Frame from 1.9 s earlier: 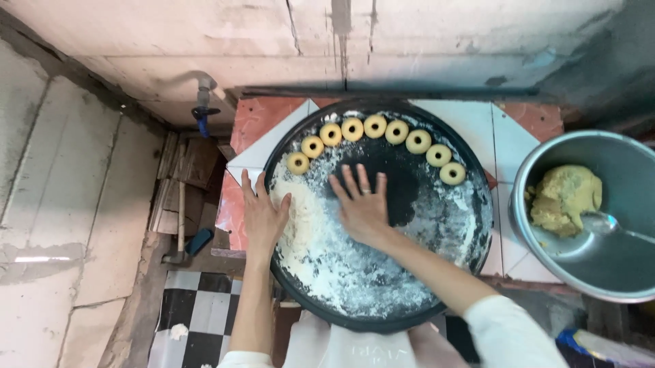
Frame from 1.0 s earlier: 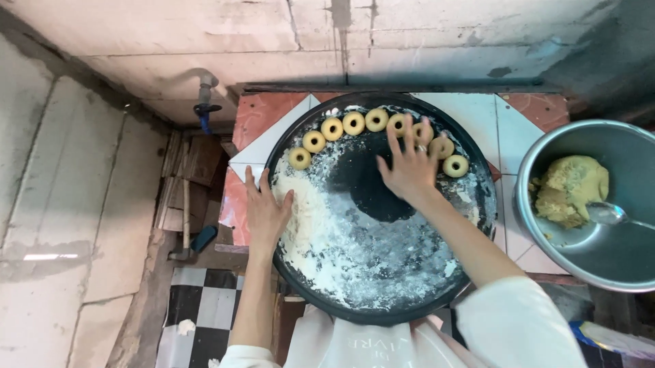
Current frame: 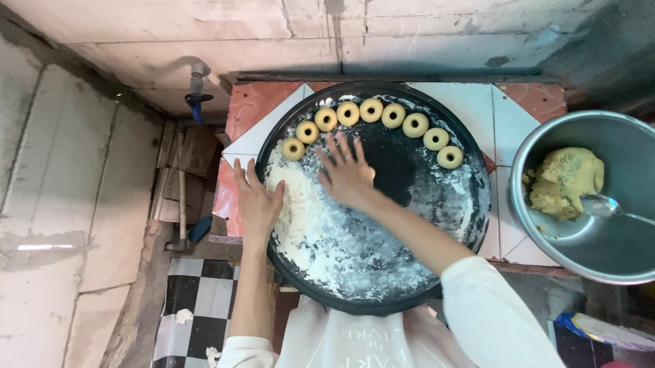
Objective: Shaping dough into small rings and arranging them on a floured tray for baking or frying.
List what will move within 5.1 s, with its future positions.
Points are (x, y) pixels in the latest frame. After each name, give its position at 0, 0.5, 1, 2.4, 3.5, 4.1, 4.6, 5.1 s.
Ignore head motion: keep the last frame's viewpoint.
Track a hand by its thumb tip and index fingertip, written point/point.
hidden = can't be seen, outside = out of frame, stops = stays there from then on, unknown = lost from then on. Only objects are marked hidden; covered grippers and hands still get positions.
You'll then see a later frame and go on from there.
right hand: (320, 176)/(319, 149) (306, 239)/(308, 193) unknown

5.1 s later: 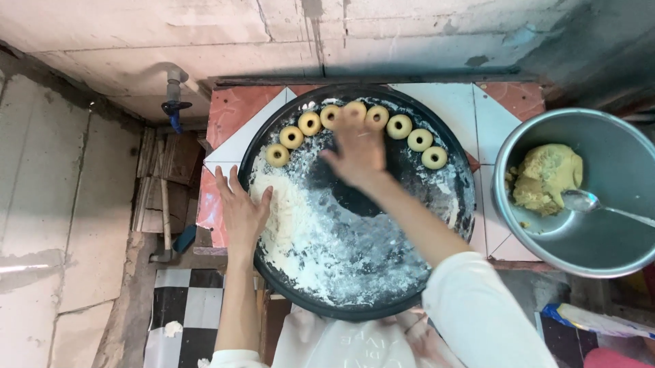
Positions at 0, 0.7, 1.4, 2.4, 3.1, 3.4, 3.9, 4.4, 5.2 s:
left hand: (272, 190)/(235, 167) (272, 192)/(236, 168) (271, 192)/(237, 169) (358, 172)/(372, 146) (316, 184)/(350, 144) (373, 190)/(375, 172) (415, 188)/(408, 152) (411, 204)/(413, 175) (409, 165)/(393, 135)
right hand: (317, 157)/(333, 124) (338, 143)/(355, 112) (355, 162)/(369, 133) (381, 185)/(375, 152) (347, 251)/(359, 175) (395, 178)/(396, 144) (452, 215)/(449, 200) (438, 215)/(434, 204) (436, 218)/(432, 210)

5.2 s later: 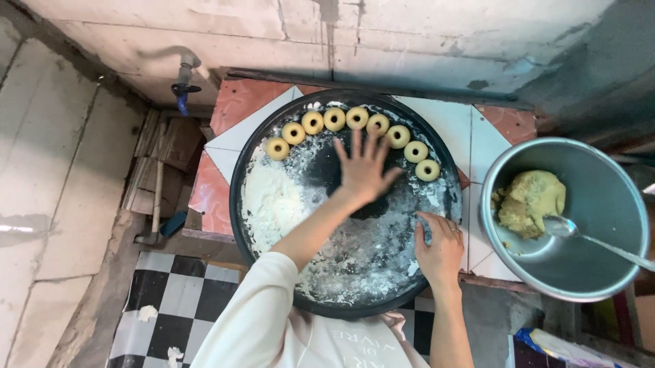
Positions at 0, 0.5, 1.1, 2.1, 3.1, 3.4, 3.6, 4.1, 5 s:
small yellow dough ball: hidden hidden hidden (330, 220) (336, 227) (338, 229) (343, 215) (348, 215) (355, 214)
left hand: (401, 169)/(389, 139) (406, 181)/(406, 147) (353, 198)/(362, 183) (284, 173)/(335, 133) (316, 197)/(363, 170) (304, 194)/(354, 160) (280, 174)/(336, 139) (288, 177)/(334, 143) (352, 187)/(371, 178)
right hand: (421, 222)/(418, 214) (417, 223)/(414, 213) (416, 219)/(417, 205) (314, 239)/(337, 179) (349, 205)/(373, 144) (329, 238)/(359, 166) (344, 217)/(361, 160) (321, 234)/(330, 188) (361, 198)/(371, 149)

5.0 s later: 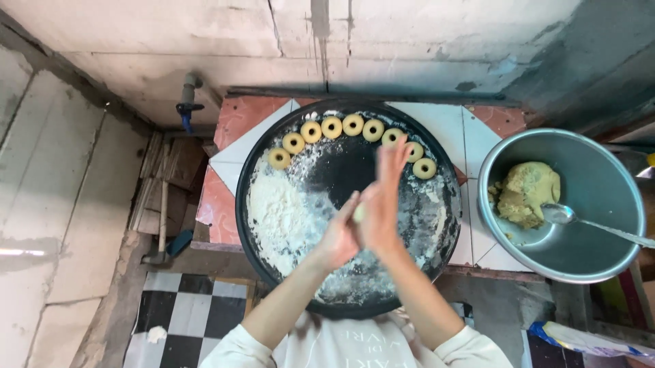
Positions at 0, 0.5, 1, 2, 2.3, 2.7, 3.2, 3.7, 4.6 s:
small yellow dough ball: (359, 213) (362, 202) (369, 199) (377, 214) (379, 218) (374, 198) (357, 198) (384, 208) (367, 205)
left hand: (355, 188)/(372, 179) (356, 227)/(353, 162) (391, 209)/(379, 165) (398, 235)/(395, 185) (404, 251)/(406, 197) (405, 224)/(400, 169) (366, 184)/(361, 139) (399, 226)/(408, 181) (391, 209)/(381, 160)
right hand: (364, 195)/(370, 149) (390, 185)/(362, 163) (405, 185)/(371, 177) (379, 189)/(356, 162) (393, 175)/(359, 154) (387, 174)/(369, 148) (396, 184)/(364, 158) (422, 181)/(393, 154) (391, 203)/(371, 173)

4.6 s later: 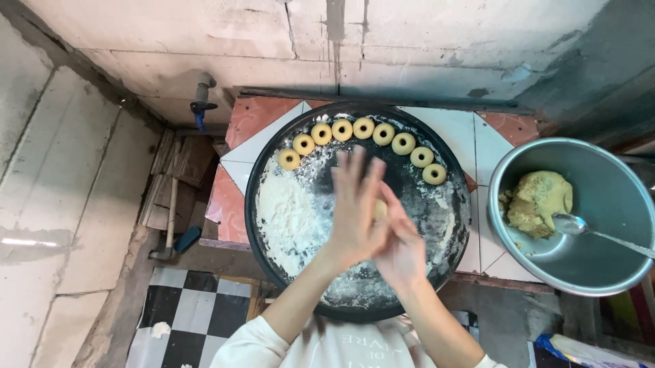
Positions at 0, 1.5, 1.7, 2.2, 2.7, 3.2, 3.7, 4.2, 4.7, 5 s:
small yellow dough ball: (380, 211) (382, 213) (398, 220) (379, 211) (416, 218) (402, 217) (389, 215) (393, 219) (396, 224) (408, 220)
left hand: (404, 215)/(395, 166) (397, 222)/(385, 172) (419, 258)/(427, 204) (398, 215)/(389, 162) (415, 249)/(406, 189) (421, 252)/(420, 196) (407, 221)/(394, 169) (422, 247)/(430, 196) (423, 237)/(418, 181) (432, 248)/(438, 199)
right hand: (405, 209)/(384, 178) (408, 215)/(389, 173) (412, 193)/(387, 181) (402, 203)/(389, 170) (454, 192)/(426, 154) (413, 203)/(394, 178) (408, 205)/(405, 168) (435, 188)/(417, 159) (416, 199)/(397, 172) (415, 196)/(390, 179)

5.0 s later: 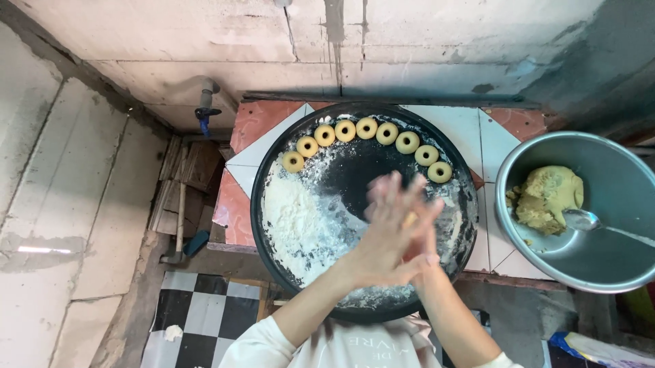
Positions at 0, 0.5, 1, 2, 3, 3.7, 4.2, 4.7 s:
small yellow dough ball: (409, 219) (386, 209) (391, 219) (359, 232) (366, 225) (368, 230) (369, 233) (362, 233)
left hand: (433, 247)/(439, 197) (407, 219)/(403, 168) (395, 206)/(387, 163) (303, 195)/(353, 149) (315, 191)/(367, 162) (319, 204)/(355, 164) (354, 203)/(375, 172) (348, 203)/(349, 152)
right hand: (416, 195)/(390, 178) (409, 201)/(380, 188) (410, 196)/(400, 170) (342, 268)/(371, 199) (343, 231)/(356, 172) (345, 252)/(359, 188) (371, 221)/(386, 165) (378, 253)/(398, 183)

